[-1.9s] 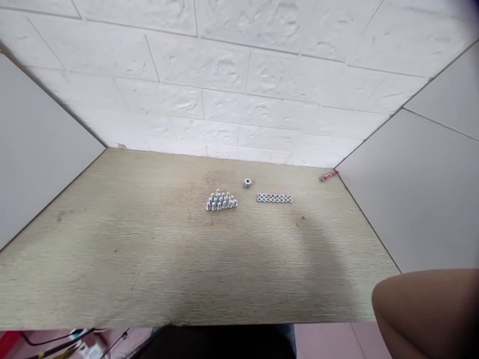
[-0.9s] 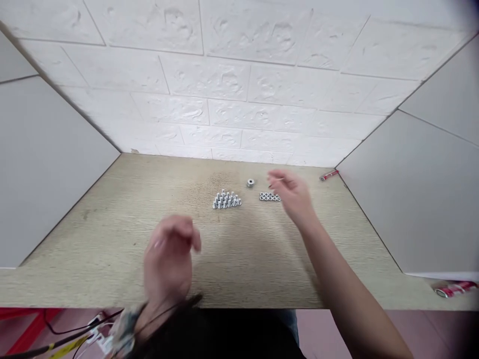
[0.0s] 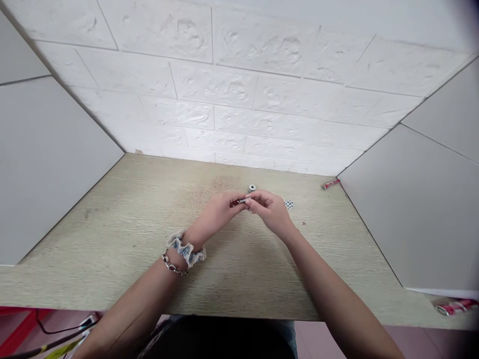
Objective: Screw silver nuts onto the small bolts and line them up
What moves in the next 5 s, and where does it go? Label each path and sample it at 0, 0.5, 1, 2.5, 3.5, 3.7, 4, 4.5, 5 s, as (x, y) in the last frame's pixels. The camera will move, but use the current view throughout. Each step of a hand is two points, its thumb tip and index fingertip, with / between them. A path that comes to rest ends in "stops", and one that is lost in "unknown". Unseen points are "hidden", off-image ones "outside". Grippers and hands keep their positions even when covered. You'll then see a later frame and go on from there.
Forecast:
small silver bolt: (242, 200) (233, 187) (235, 189) (240, 197) (243, 204) (244, 205) (245, 207) (244, 200) (244, 202)
flat silver washer: (252, 186) (252, 186) (250, 186) (241, 194) hidden hidden hidden (242, 204) (243, 206)
left hand: (250, 205)/(254, 201) (244, 193)/(243, 192) (244, 194)/(243, 193) (250, 201)/(252, 199) (252, 205)/(254, 210) (249, 202)/(250, 195) (248, 201)/(252, 203) (251, 206)/(252, 202) (252, 208)/(253, 203)
right hand: (248, 200)/(246, 198) (248, 192)/(251, 185) (248, 190)/(251, 190) (242, 199)/(237, 191) (248, 213)/(243, 197) (278, 192)/(275, 183) (299, 204)/(298, 205) (263, 206)/(262, 206) (259, 212)/(258, 208)

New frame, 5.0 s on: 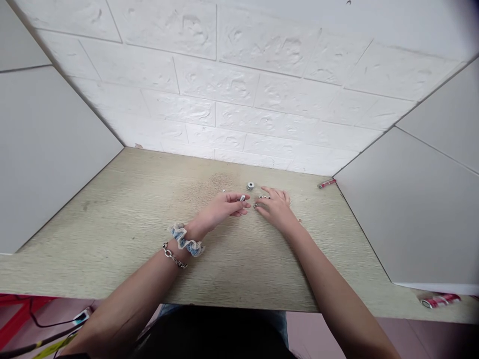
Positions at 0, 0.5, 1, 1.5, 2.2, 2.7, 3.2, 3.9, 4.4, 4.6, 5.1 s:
silver hex nut: (256, 205) (251, 205) (251, 206) (251, 200) (250, 202) (248, 200) (249, 199) (249, 200) stops
left hand: (250, 203)/(251, 199) (252, 209)/(256, 206) (253, 211)/(258, 207) (251, 208)/(255, 211) (247, 207)/(252, 209) (246, 203)/(252, 203) (246, 202)/(251, 201) (248, 204)/(250, 197) (249, 207)/(249, 200) stops
right hand: (257, 208)/(255, 205) (252, 210)/(252, 203) (251, 210)/(253, 207) (254, 201)/(250, 198) (252, 205)/(244, 201) (251, 203)/(243, 199) (252, 203)/(247, 198) (251, 205)/(246, 202) (253, 205)/(252, 201) (251, 206)/(250, 206) (252, 203)/(253, 212)

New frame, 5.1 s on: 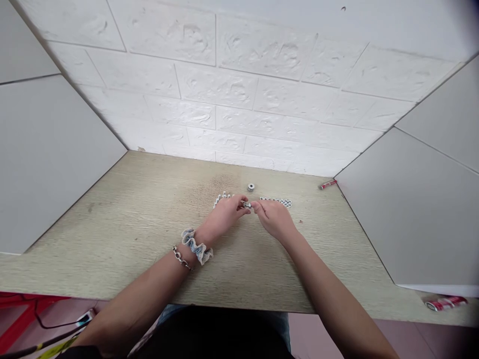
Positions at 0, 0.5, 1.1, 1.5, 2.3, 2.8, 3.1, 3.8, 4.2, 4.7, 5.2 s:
small silver bolt: (247, 204) (248, 204) (249, 203) (249, 204) (249, 205) (247, 204) (248, 205) (247, 203) (257, 201) (253, 204) (247, 201)
left hand: (249, 211)/(249, 203) (249, 210)/(248, 202) (249, 209)/(249, 203) (248, 210)/(249, 203) (247, 210)/(249, 204) (249, 209)/(250, 204) (249, 210)/(251, 203) (250, 208)/(251, 202) (243, 200)/(247, 202) (248, 199)/(246, 215) (247, 197)/(244, 209)
right hand: (252, 205)/(253, 213) (255, 202)/(258, 214) (251, 208)/(251, 206) (250, 207)/(252, 209) (250, 207)/(250, 206) (250, 207)/(248, 210) (249, 208)/(247, 207) (250, 205)/(246, 208) (255, 205)/(252, 204) (251, 209)/(248, 207) (248, 203)/(247, 209)

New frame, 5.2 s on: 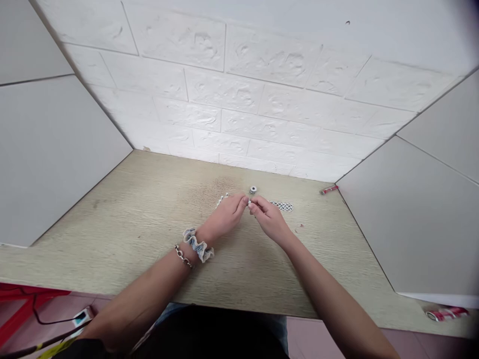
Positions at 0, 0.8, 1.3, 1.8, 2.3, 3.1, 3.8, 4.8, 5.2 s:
small silver bolt: (250, 203) (232, 187) hidden hidden hidden hidden (235, 188) stops
small silver bolt: hidden hidden (226, 190) (231, 185) (232, 186) (234, 185) (246, 199) hidden hidden
flat silver washer: hidden hidden hidden hidden (254, 188) (253, 188) (249, 196) hidden hidden
left hand: (250, 199)/(247, 211) (224, 184)/(223, 192) (223, 183)/(224, 188) (240, 189)/(238, 179) (240, 187)/(237, 198) (237, 186)/(242, 194) (251, 200)/(250, 209) (256, 206)/(257, 214) (256, 208)/(258, 211)
right hand: (251, 205)/(250, 212) (233, 186)/(233, 187) (225, 188)/(227, 194) (237, 176)/(234, 186) (262, 195)/(262, 198) (251, 189)/(252, 190) (251, 198)/(246, 194) (250, 213)/(241, 207) (277, 190)/(274, 178)

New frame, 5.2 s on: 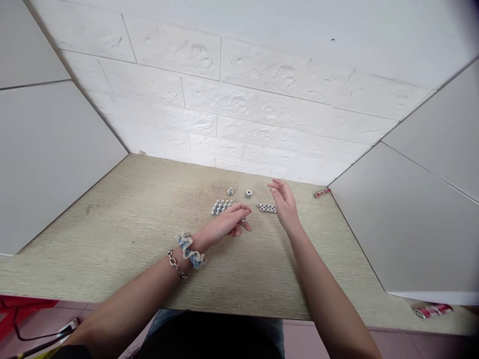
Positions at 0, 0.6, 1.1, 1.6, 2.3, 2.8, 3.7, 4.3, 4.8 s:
silver hex nut: (258, 205) (255, 205) (244, 209) (243, 207) (243, 206) (242, 206) (242, 207) stops
left hand: (251, 211)/(253, 214) (252, 217)/(250, 221) (246, 214)/(245, 222) (237, 211)/(243, 210) (241, 210)/(246, 211) (241, 209)/(245, 210) (240, 211)/(244, 208) stops
right hand: (271, 193)/(268, 181) (255, 206)/(255, 208) (248, 212)/(243, 210) (246, 212)/(239, 207) (249, 206)/(245, 209) (245, 210)/(252, 222) (245, 208)/(247, 217) (248, 204)/(254, 221) (243, 212)/(239, 210)

